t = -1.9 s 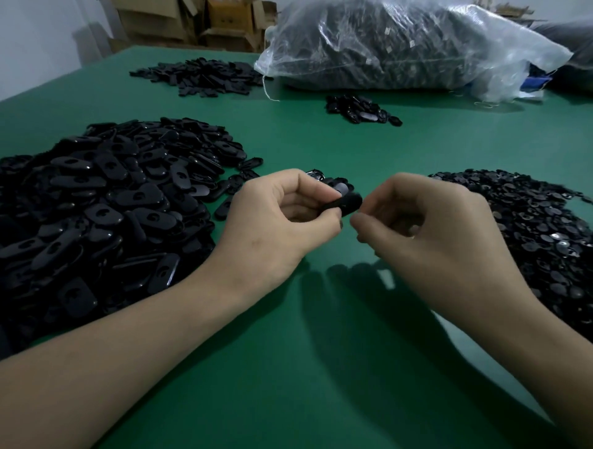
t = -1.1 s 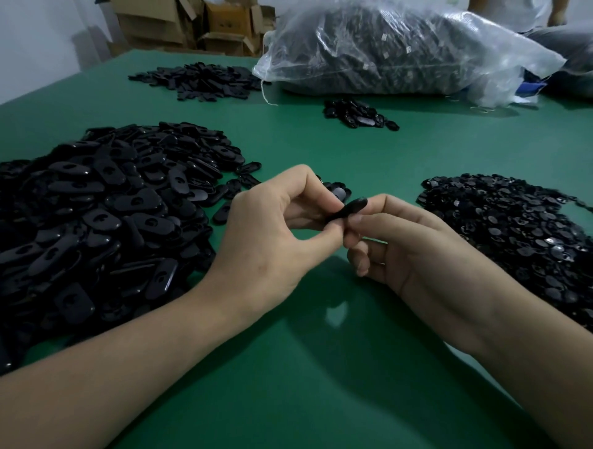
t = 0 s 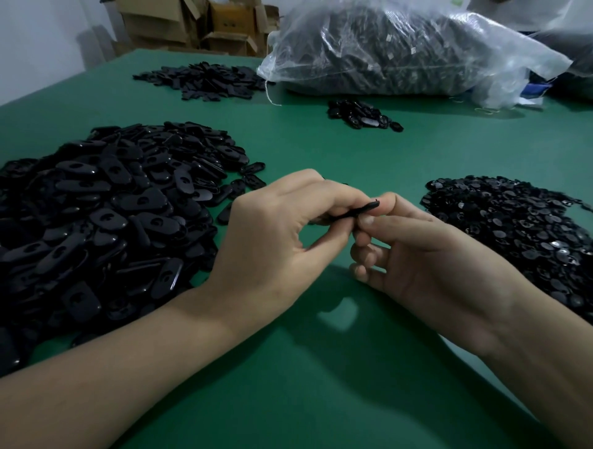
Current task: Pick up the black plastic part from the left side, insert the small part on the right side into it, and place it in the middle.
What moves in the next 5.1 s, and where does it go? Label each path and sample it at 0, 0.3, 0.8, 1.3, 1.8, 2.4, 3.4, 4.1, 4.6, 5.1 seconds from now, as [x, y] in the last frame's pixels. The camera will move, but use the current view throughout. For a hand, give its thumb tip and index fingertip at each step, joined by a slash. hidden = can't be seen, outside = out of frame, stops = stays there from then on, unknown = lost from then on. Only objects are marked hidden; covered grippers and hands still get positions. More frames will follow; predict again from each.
black oval plastic shell: [355, 210] [352, 208] [352, 217] [318, 175] [313, 180] stops
black oval plastic shell: hidden hidden hidden hidden hidden [247, 202] [337, 230] [332, 228] [325, 224] [317, 211]
small black round insert: hidden hidden hidden hidden hidden hidden [404, 200] [354, 228] [359, 220] [357, 220]
left hand: [340, 210]/[359, 193] [341, 216]/[354, 203] [351, 237]/[356, 201] [331, 185]/[320, 173] [270, 202]/[249, 194] [239, 206]/[259, 193] [336, 245]/[339, 204] [339, 240]/[347, 222] [336, 232]/[349, 210] [327, 230]/[340, 206]
right hand: [361, 228]/[370, 217] [360, 227]/[369, 217] [369, 207]/[370, 223] [359, 217]/[360, 213] [366, 219]/[367, 216] [431, 219]/[432, 207] [411, 196]/[414, 198] [357, 235]/[366, 229] [364, 228]/[363, 218] [362, 224]/[358, 216]

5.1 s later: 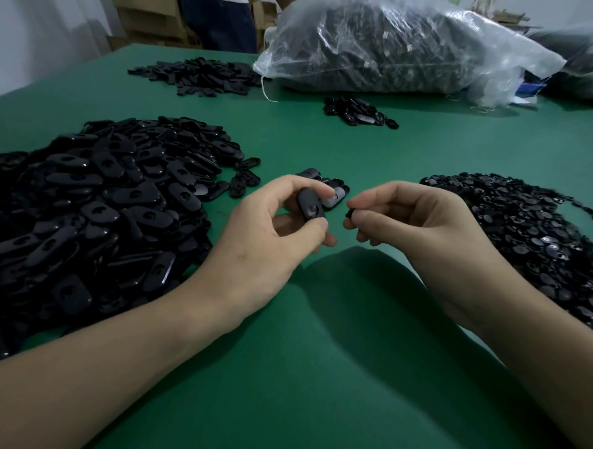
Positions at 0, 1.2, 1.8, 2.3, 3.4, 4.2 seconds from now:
black oval plastic shell: [310, 206] [340, 212] [334, 206] [334, 202] [342, 212] [342, 217]
left hand: [320, 225]/[333, 200] [331, 234]/[334, 222] [330, 222]/[335, 221] [329, 216]/[331, 217] [328, 216]/[336, 206] [325, 221]/[331, 216]
right hand: [355, 219]/[351, 210] [350, 222]/[350, 223] [345, 220]/[337, 215] [353, 207]/[353, 182] [348, 232]/[333, 215] [345, 238]/[350, 224]

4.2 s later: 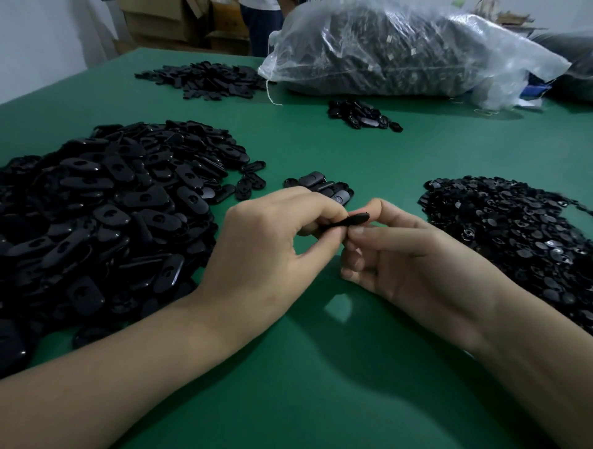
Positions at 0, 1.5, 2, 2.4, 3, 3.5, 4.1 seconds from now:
black oval plastic shell: [347, 221] [324, 176] stops
black oval plastic shell: hidden hidden hidden hidden [326, 215] [325, 231] [321, 245]
small black round insert: hidden hidden hidden hidden hidden [378, 202] [349, 226]
left hand: [331, 225]/[337, 220] [299, 152]/[293, 151] [258, 192]/[258, 183] [242, 173]/[257, 169] [311, 201]/[331, 199] [320, 221]/[346, 204] [332, 232]/[348, 219]
right hand: [350, 242]/[355, 228] [361, 213]/[363, 205] [436, 203]/[435, 184] [411, 218]/[421, 212] [408, 222]/[414, 222] [382, 199]/[382, 207] [354, 233]/[358, 227]

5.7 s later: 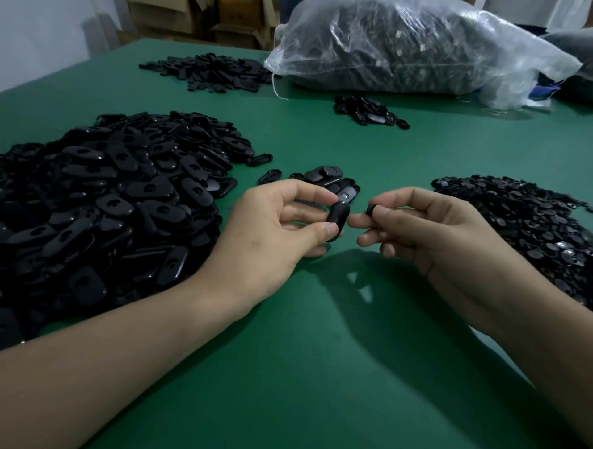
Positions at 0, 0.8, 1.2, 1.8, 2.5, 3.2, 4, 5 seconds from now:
black oval plastic shell: [336, 220] [345, 209] [349, 214] [351, 214] [356, 218] [358, 216] [352, 211] [356, 212]
left hand: [333, 230]/[335, 205] [340, 227]/[354, 194] [344, 229]/[351, 199] [345, 230]/[354, 201] [347, 232]/[360, 209] [353, 226]/[364, 210] [344, 222]/[351, 207] [340, 217]/[360, 194]
right hand: [384, 214]/[373, 208] [370, 214]/[378, 213] [367, 217]/[369, 218] [359, 224]/[363, 227] [355, 227]/[370, 228] [363, 234]/[366, 222] [360, 232]/[358, 217] [360, 233]/[356, 216]

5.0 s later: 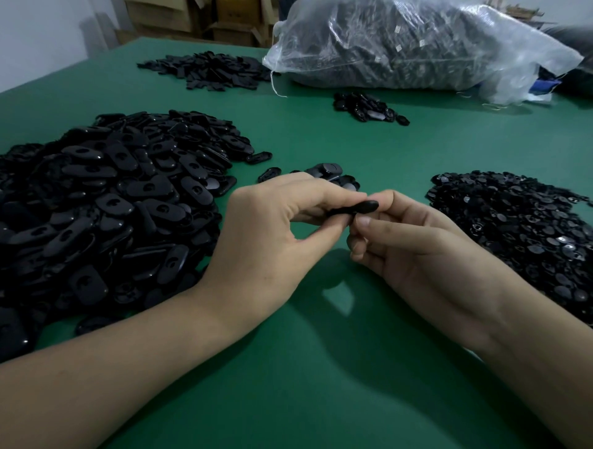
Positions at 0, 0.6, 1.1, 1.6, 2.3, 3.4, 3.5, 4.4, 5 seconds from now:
black oval plastic shell: [355, 208] [357, 217] [355, 220] [347, 209] [327, 180] stops
black oval plastic shell: hidden hidden hidden hidden hidden hidden hidden [317, 222] [307, 213]
left hand: [339, 214]/[359, 191] [346, 211]/[362, 195] [339, 218]/[356, 206] [343, 219]/[352, 185] [331, 193]/[329, 173] [224, 152]/[235, 147] [232, 146]/[240, 146] [322, 214]/[317, 213] [311, 195]/[312, 197]
right hand: [359, 230]/[355, 213] [362, 244]/[371, 218] [363, 244]/[377, 222] [367, 211]/[363, 215] [373, 207]/[374, 199] [405, 216]/[414, 198] [406, 217]/[416, 199] [426, 220]/[408, 209] [410, 199]/[410, 194]

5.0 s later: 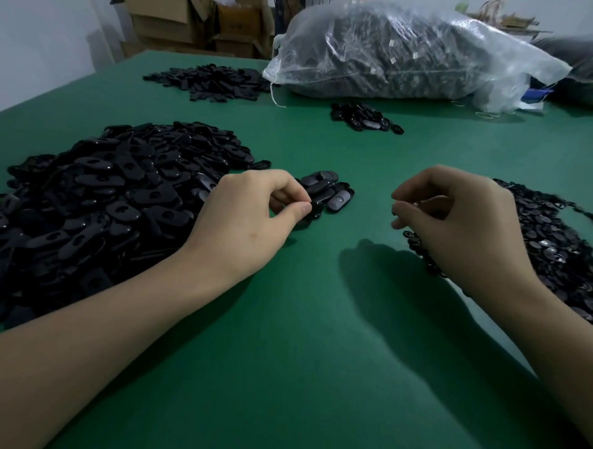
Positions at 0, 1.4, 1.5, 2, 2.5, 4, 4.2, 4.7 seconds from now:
black oval plastic shell: [303, 218] [340, 210] [340, 211] [348, 214] [346, 213] stops
left hand: [306, 202]/[307, 204] [336, 223]/[335, 200] [336, 225]/[341, 204] [342, 238]/[344, 208] [342, 237]/[344, 203] [339, 232]/[341, 216] stops
right hand: [400, 205]/[399, 201] [372, 222]/[374, 195] [372, 221]/[377, 193] [371, 216]/[362, 194] [363, 218]/[356, 209] [356, 214]/[356, 215] stops

